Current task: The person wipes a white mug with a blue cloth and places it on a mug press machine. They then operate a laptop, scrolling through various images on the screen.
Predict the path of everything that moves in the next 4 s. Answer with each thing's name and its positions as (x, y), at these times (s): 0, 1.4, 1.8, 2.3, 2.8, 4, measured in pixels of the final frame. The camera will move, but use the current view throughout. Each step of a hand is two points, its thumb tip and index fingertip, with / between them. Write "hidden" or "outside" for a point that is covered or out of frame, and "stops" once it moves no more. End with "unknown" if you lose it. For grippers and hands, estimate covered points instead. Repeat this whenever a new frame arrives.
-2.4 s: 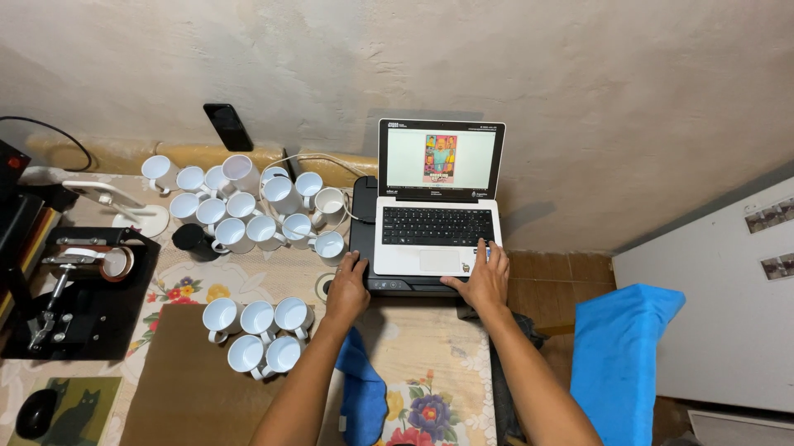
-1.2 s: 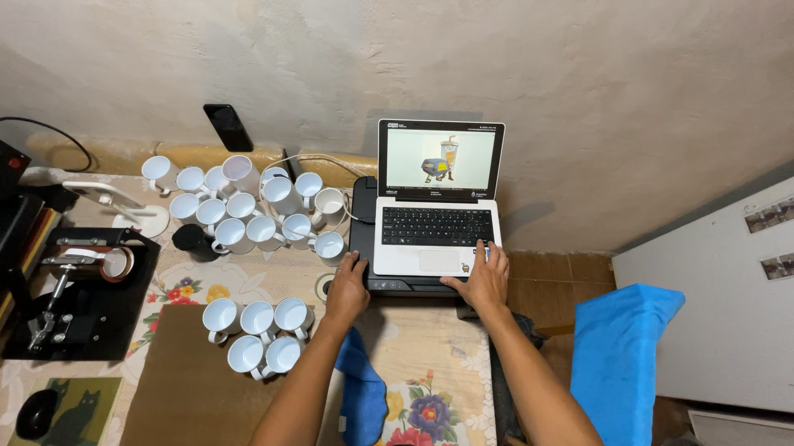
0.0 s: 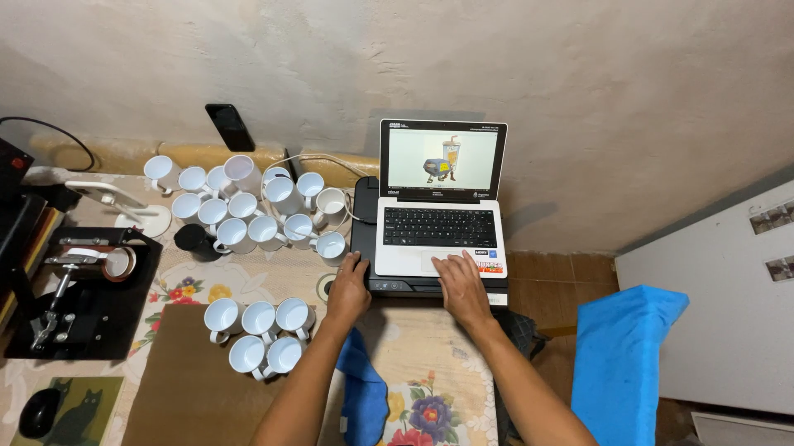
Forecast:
right hand: (439, 278)/(432, 258) (445, 278)/(445, 255) (448, 280)/(436, 260) (407, 272)/(432, 235) (397, 271)/(422, 231) (391, 268)/(419, 228)

